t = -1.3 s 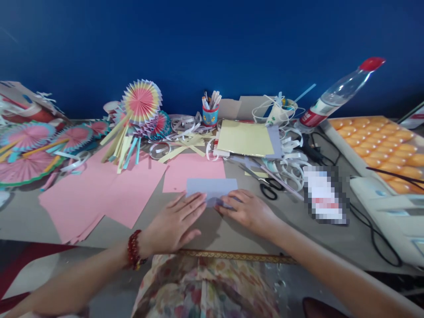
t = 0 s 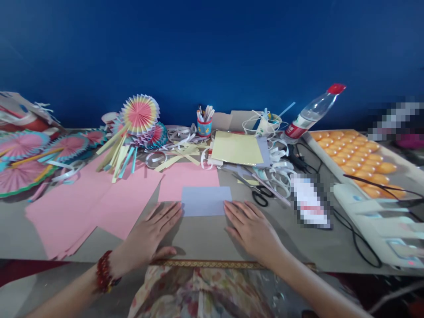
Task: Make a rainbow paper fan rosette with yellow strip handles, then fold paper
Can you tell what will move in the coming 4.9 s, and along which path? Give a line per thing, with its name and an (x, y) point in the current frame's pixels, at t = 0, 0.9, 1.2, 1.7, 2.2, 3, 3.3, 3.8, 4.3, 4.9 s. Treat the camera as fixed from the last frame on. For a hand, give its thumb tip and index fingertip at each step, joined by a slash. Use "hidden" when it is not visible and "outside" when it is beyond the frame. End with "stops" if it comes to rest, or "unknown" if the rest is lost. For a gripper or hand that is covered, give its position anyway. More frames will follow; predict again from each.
lavender paper sheet: (207, 201) (215, 212) (213, 199) (203, 203) stops
left hand: (177, 251)/(184, 212) (198, 214)/(208, 204) (193, 200)/(203, 194) (185, 210)/(195, 206) (185, 214)/(184, 217) (184, 205)/(181, 208) (184, 203)/(182, 206) (184, 203)/(181, 206) (185, 208)/(184, 208) (185, 207)/(183, 210)
right hand: (226, 225)/(222, 209) (204, 223)/(203, 220) (221, 218)/(213, 210) (231, 216)/(221, 211) (222, 216)/(220, 218) (217, 207)/(219, 211) stops

